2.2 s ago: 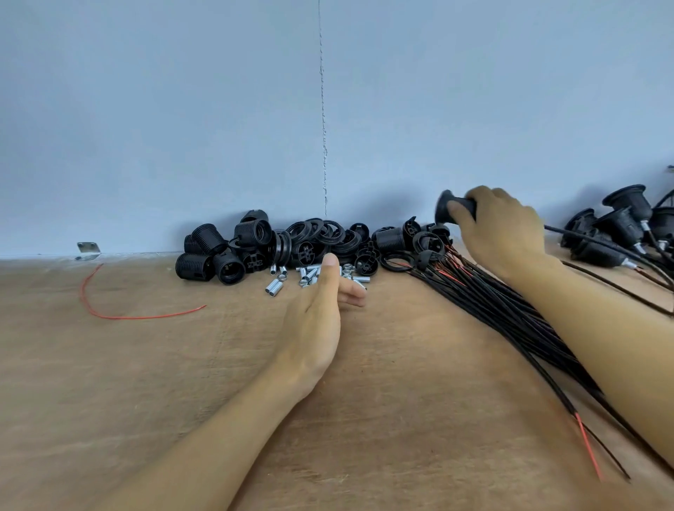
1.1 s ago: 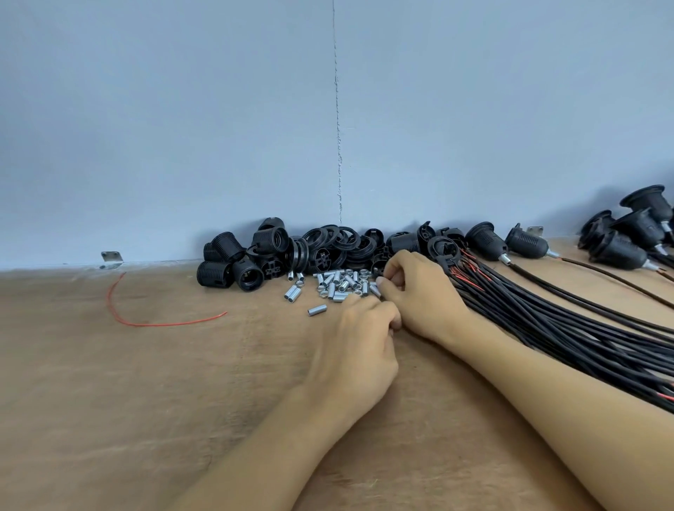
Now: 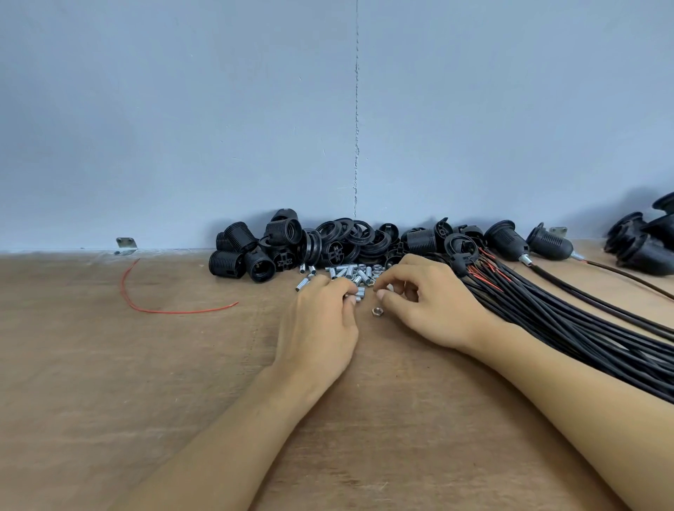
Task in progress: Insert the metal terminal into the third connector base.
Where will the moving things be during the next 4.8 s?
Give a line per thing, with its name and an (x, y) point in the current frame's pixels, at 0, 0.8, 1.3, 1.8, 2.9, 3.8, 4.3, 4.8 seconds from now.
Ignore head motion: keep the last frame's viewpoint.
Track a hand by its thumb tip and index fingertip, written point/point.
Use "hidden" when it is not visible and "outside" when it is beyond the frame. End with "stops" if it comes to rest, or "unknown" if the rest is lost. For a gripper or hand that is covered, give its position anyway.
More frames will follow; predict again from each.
threaded silver metal tube: (351, 297) (364, 284) (367, 285) (369, 285) (364, 284) (363, 287) (366, 289) (358, 274)
small silver nut: (377, 312) (375, 279) (374, 283) (376, 284) (369, 284) (367, 286) (370, 289) (363, 273)
black domed socket cap: hidden hidden hidden hidden hidden (413, 259) (409, 260) (372, 262)
left hand: (350, 291)/(359, 285) (358, 287)/(358, 275) (360, 284)/(364, 282) (364, 288)/(366, 284) (360, 287)/(361, 283) (358, 291)/(358, 283) (360, 291)/(363, 285) (355, 274)/(354, 274)
right hand: (379, 297)/(373, 297) (379, 282)/(372, 279) (375, 285)/(370, 281) (374, 266)/(378, 298) (387, 244)/(367, 278) (411, 268)/(401, 250) (404, 265)/(403, 247) (382, 260)/(376, 273)

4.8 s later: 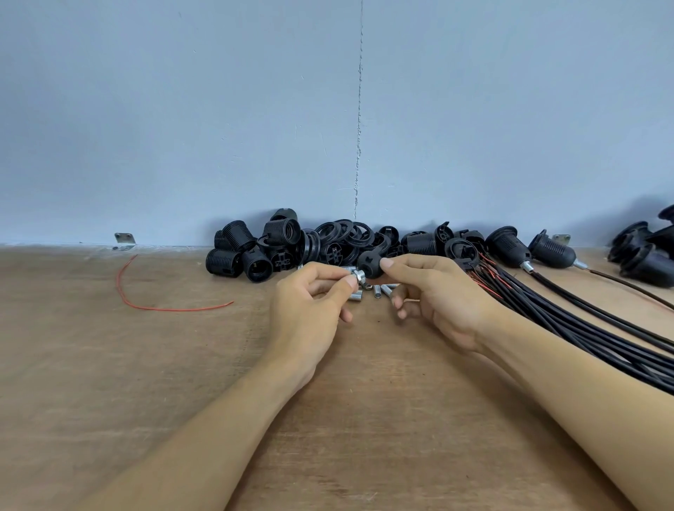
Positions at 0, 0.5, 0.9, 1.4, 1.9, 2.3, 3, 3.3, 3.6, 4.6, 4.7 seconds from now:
threaded silver metal tube: (355, 277) (353, 279) (356, 283) (353, 279) (365, 288) (355, 282) (360, 286) (359, 283) (365, 286) hidden hidden
small silver nut: (360, 276) (358, 278) (360, 282) (356, 278) (369, 287) (359, 281) (363, 285) (363, 283) (369, 286) hidden hidden
black domed socket cap: (370, 264) (368, 273) (372, 277) (368, 271) (382, 284) (368, 275) (375, 284) (376, 284) (381, 288) (383, 291) (386, 293)
left hand: (352, 277)/(351, 276) (351, 280)/(348, 280) (353, 283)/(354, 283) (351, 282)/(350, 281) (362, 289)/(365, 289) (354, 284)/(356, 285) (358, 286)/(359, 288) (355, 284)/(358, 285) (360, 284)/(362, 287) (368, 277)/(355, 310) (368, 279)/(356, 309)
right hand: (380, 264)/(373, 276) (376, 278)/(376, 280) (377, 282)/(365, 268) (384, 249)/(374, 295) (391, 244)/(367, 268) (402, 232)/(366, 277) (399, 238)/(370, 277) (377, 279)/(396, 304) (375, 266)/(404, 311) (372, 263)/(392, 310) (373, 264)/(389, 311)

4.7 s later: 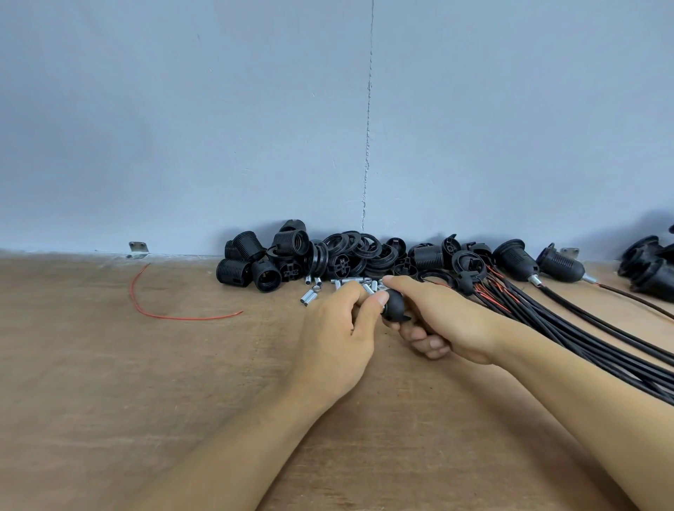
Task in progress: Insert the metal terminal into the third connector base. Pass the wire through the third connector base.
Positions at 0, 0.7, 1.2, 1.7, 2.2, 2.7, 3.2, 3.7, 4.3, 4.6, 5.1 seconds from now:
black domed socket cap: (393, 306) (379, 298) (379, 299) (386, 307) (376, 312) (401, 331) (402, 335) (369, 312) (384, 311) (374, 311) (366, 311)
black cable with red and black leads: hidden hidden hidden (542, 355) (482, 359) (469, 363) (443, 353) (389, 291) (424, 287) (467, 244) (475, 250)
black cable with red and black leads: hidden hidden hidden hidden (438, 321) (431, 349) stops
left hand: (376, 291)/(363, 321) (367, 294)/(365, 307) (379, 316)/(365, 309) (390, 327)/(396, 291) (382, 335)/(396, 294) (467, 375)/(422, 331) (459, 350)/(421, 336) (403, 303)/(393, 322) (405, 320)/(405, 303) (379, 329)/(391, 300) (380, 324)/(375, 294)
right hand: (380, 277)/(396, 324) (400, 271)/(403, 303) (475, 306)/(480, 302) (462, 281)/(464, 290) (439, 237)/(436, 220) (434, 292)/(440, 284) (426, 290)/(427, 292) (412, 279)/(403, 259) (418, 259)/(403, 238) (464, 227)/(430, 252) (482, 215)/(457, 255)

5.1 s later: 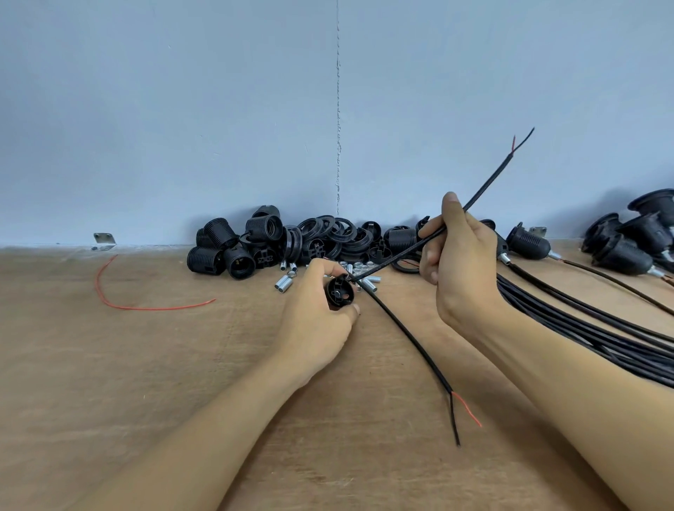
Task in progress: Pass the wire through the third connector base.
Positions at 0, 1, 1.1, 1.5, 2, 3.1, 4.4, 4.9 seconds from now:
black domed socket cap: (339, 293) (343, 294) (343, 295) (347, 292) (346, 289) (377, 271) (321, 263) (368, 284)
black cable with red and black leads: (442, 229) (434, 230) (437, 229) (441, 222) (443, 223) (387, 251) (391, 267) (453, 290)
left hand: (354, 306)/(348, 276) (363, 308)/(353, 281) (363, 309)/(353, 282) (370, 307)/(357, 282) (370, 298)/(356, 272) (393, 261)/(400, 268) (323, 249)/(311, 253) (368, 280)/(361, 275)
right hand: (449, 193)/(425, 234) (443, 194)/(420, 235) (444, 193)/(420, 234) (446, 186)/(421, 232) (450, 186)/(423, 232) (375, 213)/(353, 249) (439, 230)/(447, 250) (377, 245)/(386, 285)

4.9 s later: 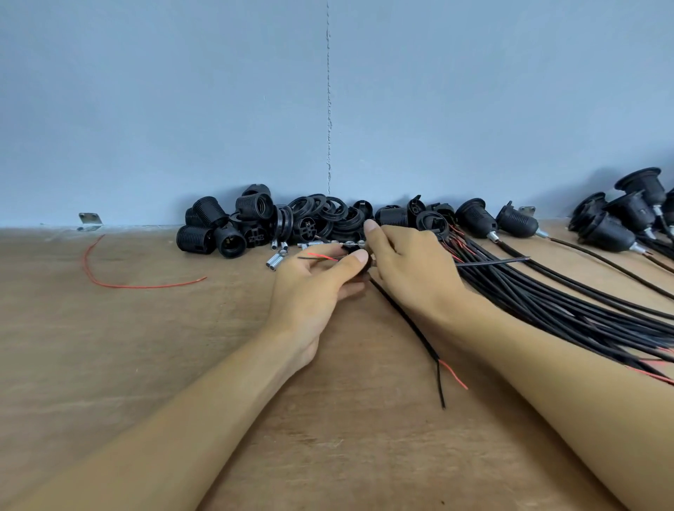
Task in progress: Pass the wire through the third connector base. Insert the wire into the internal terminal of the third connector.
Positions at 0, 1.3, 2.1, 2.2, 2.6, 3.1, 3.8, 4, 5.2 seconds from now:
black domed socket cap: (359, 259) (363, 269) (370, 276) (370, 276) (367, 273) (371, 281) (404, 260) (406, 260) (418, 263)
black cable with red and black leads: (442, 264) (458, 265) (468, 262) (471, 262) (464, 266) (462, 267) (487, 259) (485, 258) (479, 261)
black threaded socket body: (392, 217) (392, 217) (388, 216) (388, 212) (354, 233) (336, 255) (328, 259) (334, 252) (357, 275)
left hand: (359, 256)/(352, 251) (347, 279)/(354, 273) (352, 281)/(364, 279) (353, 282)/(364, 279) (343, 252)/(340, 229) (349, 267)/(328, 245) (340, 283)/(348, 244) (361, 260)/(350, 240) (372, 291)/(372, 254)
right hand: (368, 221)/(377, 261) (356, 256)/(352, 258) (398, 221)/(400, 209) (394, 214)/(401, 202) (358, 238)/(358, 218) (364, 301)/(355, 249) (385, 260)/(377, 260) (381, 258)/(383, 266) (385, 254)/(383, 260)

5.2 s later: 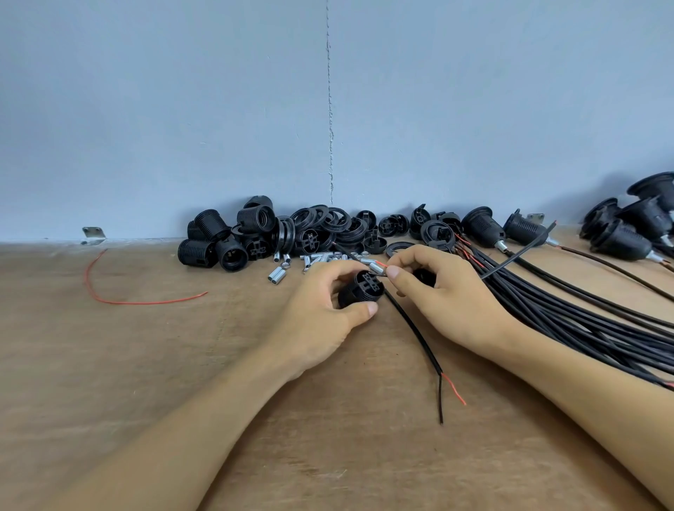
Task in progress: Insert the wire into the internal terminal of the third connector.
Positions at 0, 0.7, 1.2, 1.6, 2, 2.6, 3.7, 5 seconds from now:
black domed socket cap: (423, 277) (414, 290) (418, 287) (417, 290) stops
black cable with red and black leads: (488, 274) (482, 276) (485, 275) (481, 277) (478, 280) (478, 282) (480, 287) (480, 281)
black threaded socket body: (360, 290) (346, 288) (346, 288) (350, 291) (351, 294) (352, 295) (355, 299) (352, 294)
left hand: (376, 306)/(375, 267) (359, 308)/(348, 270) (359, 308)/(349, 272) (361, 308)/(354, 271) (361, 310)/(363, 282) (373, 317)/(367, 276) (379, 317)/(372, 282) (373, 314)/(369, 274)
right hand: (389, 268)/(387, 274) (378, 297)/(380, 295) (379, 293)/(379, 294) (375, 292)/(375, 300) (377, 296)/(383, 305) (380, 293)/(391, 308) (385, 297)/(386, 307) (385, 290)/(386, 299)

